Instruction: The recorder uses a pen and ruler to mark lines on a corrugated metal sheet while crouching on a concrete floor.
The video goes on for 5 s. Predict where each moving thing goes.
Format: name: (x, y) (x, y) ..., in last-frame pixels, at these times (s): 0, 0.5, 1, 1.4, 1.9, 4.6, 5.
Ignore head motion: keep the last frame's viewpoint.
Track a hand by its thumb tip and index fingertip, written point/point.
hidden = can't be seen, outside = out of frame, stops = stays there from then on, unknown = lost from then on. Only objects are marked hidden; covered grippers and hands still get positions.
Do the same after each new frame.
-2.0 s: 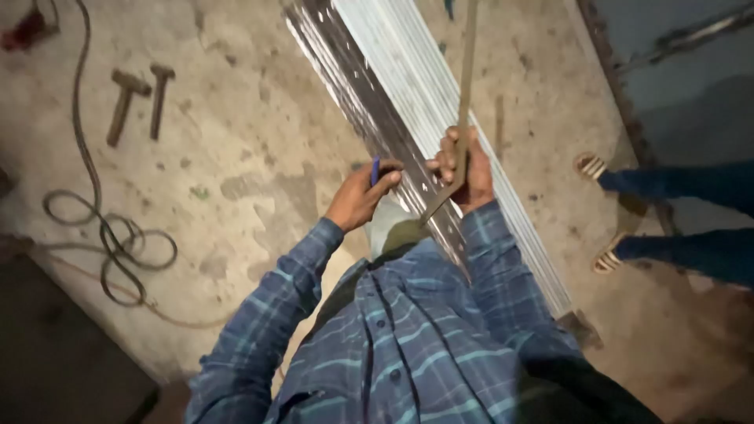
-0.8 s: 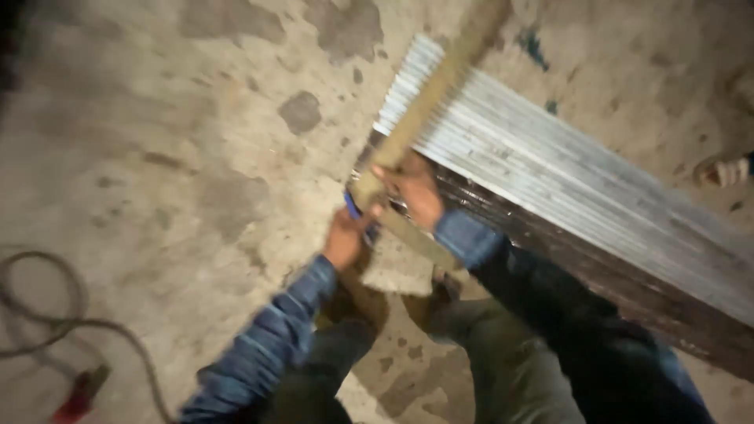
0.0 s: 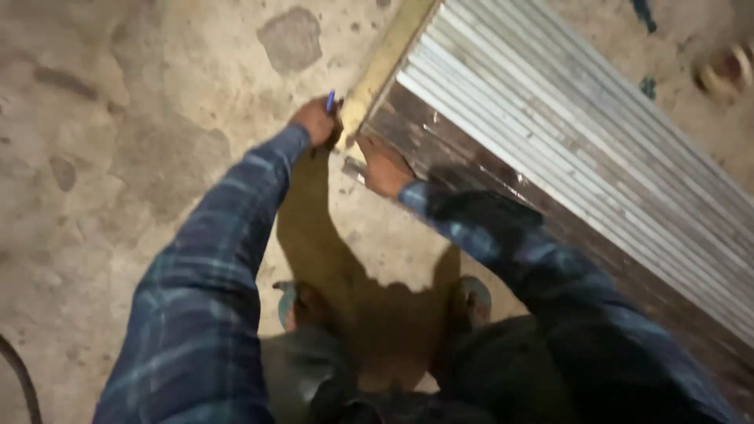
yellowish L-shaped metal square ruler: (382, 66) (385, 67) (379, 66) (377, 69) (363, 89) (372, 86) (376, 74)
blue pen: (330, 105) (345, 100) (349, 95) (351, 89) (347, 89) hidden (351, 76)
left hand: (341, 119)/(339, 116) (344, 112)/(336, 101) (348, 104)/(340, 96) (352, 103)/(344, 100) (343, 99)/(341, 85) (360, 97)/(351, 96) (348, 93)/(347, 79)
right hand: (356, 176)/(352, 144) (353, 183)/(347, 154) (350, 190)/(347, 168) (350, 191)/(347, 169) (355, 203)/(362, 182) (387, 205)/(402, 187) (387, 212)/(410, 197)

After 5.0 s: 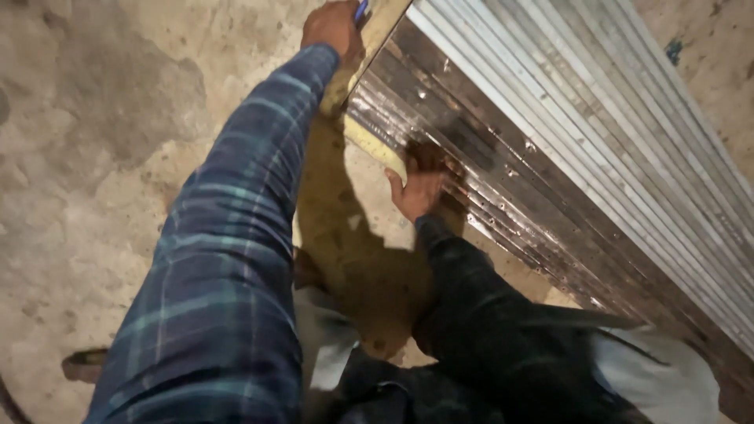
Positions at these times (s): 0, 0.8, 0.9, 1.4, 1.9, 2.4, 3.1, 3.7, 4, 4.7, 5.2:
yellowish L-shaped metal square ruler: (389, 11) (387, 8) (387, 10) (388, 7) (387, 0) outside outside outside outside (389, 4) (389, 4)
blue pen: (360, 11) (359, 10) (358, 9) (359, 9) (359, 15) (357, 27) (352, 30) hidden hidden (421, 121) (422, 98)
left hand: (356, 32)/(355, 14) (362, 24)/(352, 15) (360, 28)/(351, 18) (360, 32)/(349, 17) (367, 21)/(349, 20) (358, 42)/(349, 28) (344, 39)/(346, 22) (367, 38)/(355, 26) (365, 67)/(360, 70) (424, 139)/(426, 117) (428, 116)/(406, 96)
right hand: (390, 173)/(414, 158) (386, 169)/(401, 153) (386, 169)/(400, 153) (386, 169)/(403, 155) (373, 161)/(393, 147) (382, 127)/(390, 130) (378, 115)/(386, 112) (497, 48)/(506, 31) (464, 95)/(463, 88) (434, 108)/(435, 85) (463, 107)/(460, 100)

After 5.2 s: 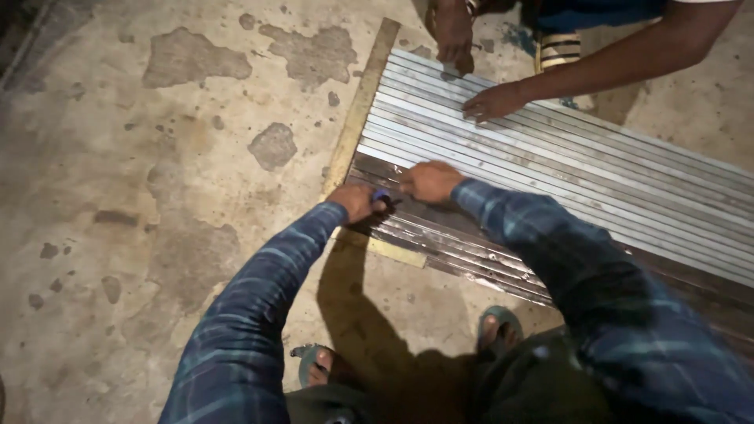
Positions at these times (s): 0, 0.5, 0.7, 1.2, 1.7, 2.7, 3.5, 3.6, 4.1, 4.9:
blue pen: (381, 196) (365, 209) (363, 208) (362, 219) (366, 212) stops
left hand: (387, 205)/(370, 199) (364, 224)/(356, 214) (359, 221)/(350, 213) (345, 227)/(341, 219) (353, 222)/(349, 215) (357, 220)/(348, 210) (357, 221)/(349, 211) (357, 220)/(349, 211) (359, 220)/(351, 214) (356, 218)/(356, 215)
right hand: (402, 190)/(402, 187) (453, 190)/(447, 178) (454, 181)/(453, 171) (453, 189)/(450, 176) (413, 257)/(383, 241) (428, 239)/(392, 224) (429, 222)/(402, 198) (434, 221)/(404, 198) (438, 212)/(413, 187) (441, 199)/(421, 167)

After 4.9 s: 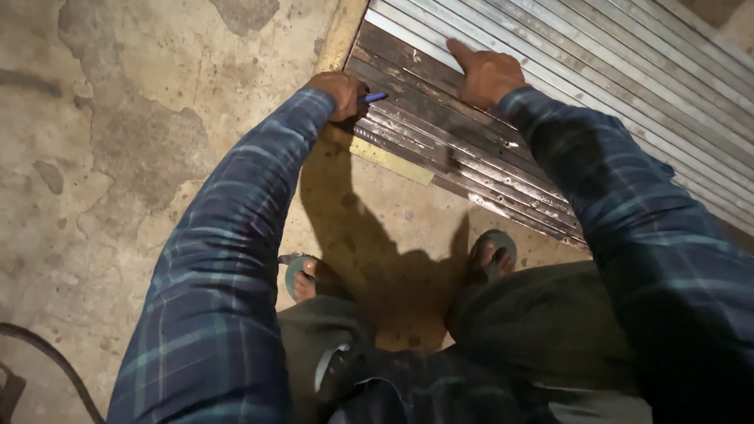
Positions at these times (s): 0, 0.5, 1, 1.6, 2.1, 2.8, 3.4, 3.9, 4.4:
blue pen: (372, 98) (371, 102) (372, 106) stops
left hand: (354, 104)/(354, 99) (353, 108)/(356, 105) (354, 116)/(354, 109) (362, 122)/(358, 109) (366, 125)/(359, 108) (363, 123)/(354, 108) (355, 125)/(346, 114) (362, 123)/(350, 109) (362, 120)/(357, 110)
right hand: (469, 93)/(451, 42) (480, 79)/(463, 31) (489, 66)/(474, 22) (497, 58)/(488, 8) (506, 49)/outside (507, 23)/outside outside/(520, 1) outside (480, 58)/outside

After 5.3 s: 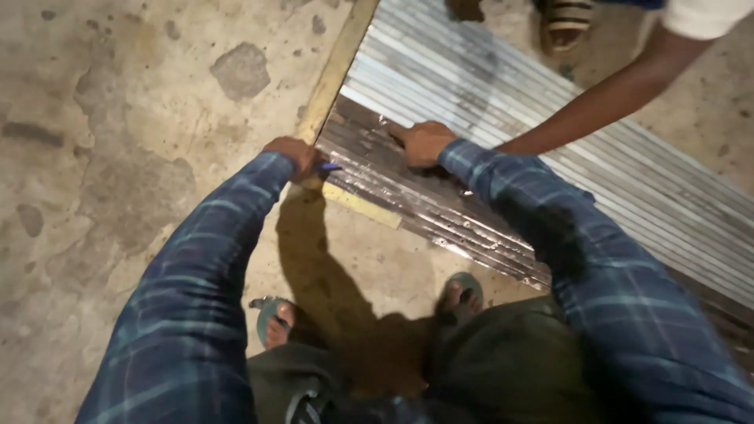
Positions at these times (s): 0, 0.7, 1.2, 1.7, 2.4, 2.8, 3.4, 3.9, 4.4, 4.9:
blue pen: (329, 167) (328, 171) (322, 161) (344, 124) (338, 148) (337, 150) (340, 154) (378, 150) (443, 90) (440, 87)
left hand: (318, 174)/(317, 168) (311, 178)/(312, 170) (301, 161)/(299, 156) (328, 126)/(325, 125) (313, 149)/(311, 148) (315, 148)/(312, 148) (329, 159)/(318, 151) (369, 160)/(362, 150) (313, 155)/(309, 149) (313, 165)/(308, 156)
right hand: (414, 158)/(390, 129) (429, 161)/(410, 125) (432, 157)/(414, 129) (432, 156)/(429, 151) (427, 154)/(418, 144) (426, 149)/(416, 139) (423, 153)/(403, 131) (391, 156)/(395, 149) (448, 111)/(446, 96) (444, 85)/(445, 78)

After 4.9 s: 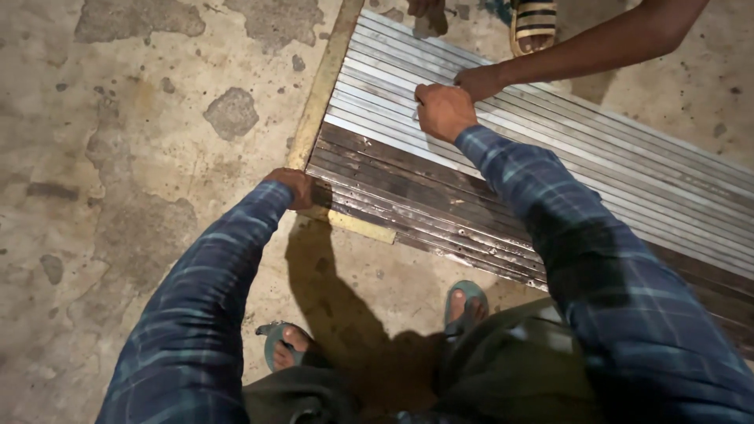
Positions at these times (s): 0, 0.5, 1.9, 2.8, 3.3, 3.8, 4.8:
blue pen: (418, 111) (418, 120) (411, 120) (372, 160) (377, 162) (410, 208) (403, 175)
left hand: (306, 199)/(302, 190) (306, 199)/(302, 190) (312, 192)/(308, 187) (354, 174)/(339, 168) (349, 184)/(348, 168) (321, 193)/(318, 181) (321, 181)/(330, 158)
right hand: (421, 109)/(422, 102) (425, 115)/(425, 107) (409, 123)/(410, 117) (399, 153)/(398, 150) (400, 163)/(393, 150) (420, 198)/(427, 198) (411, 165)/(407, 165)

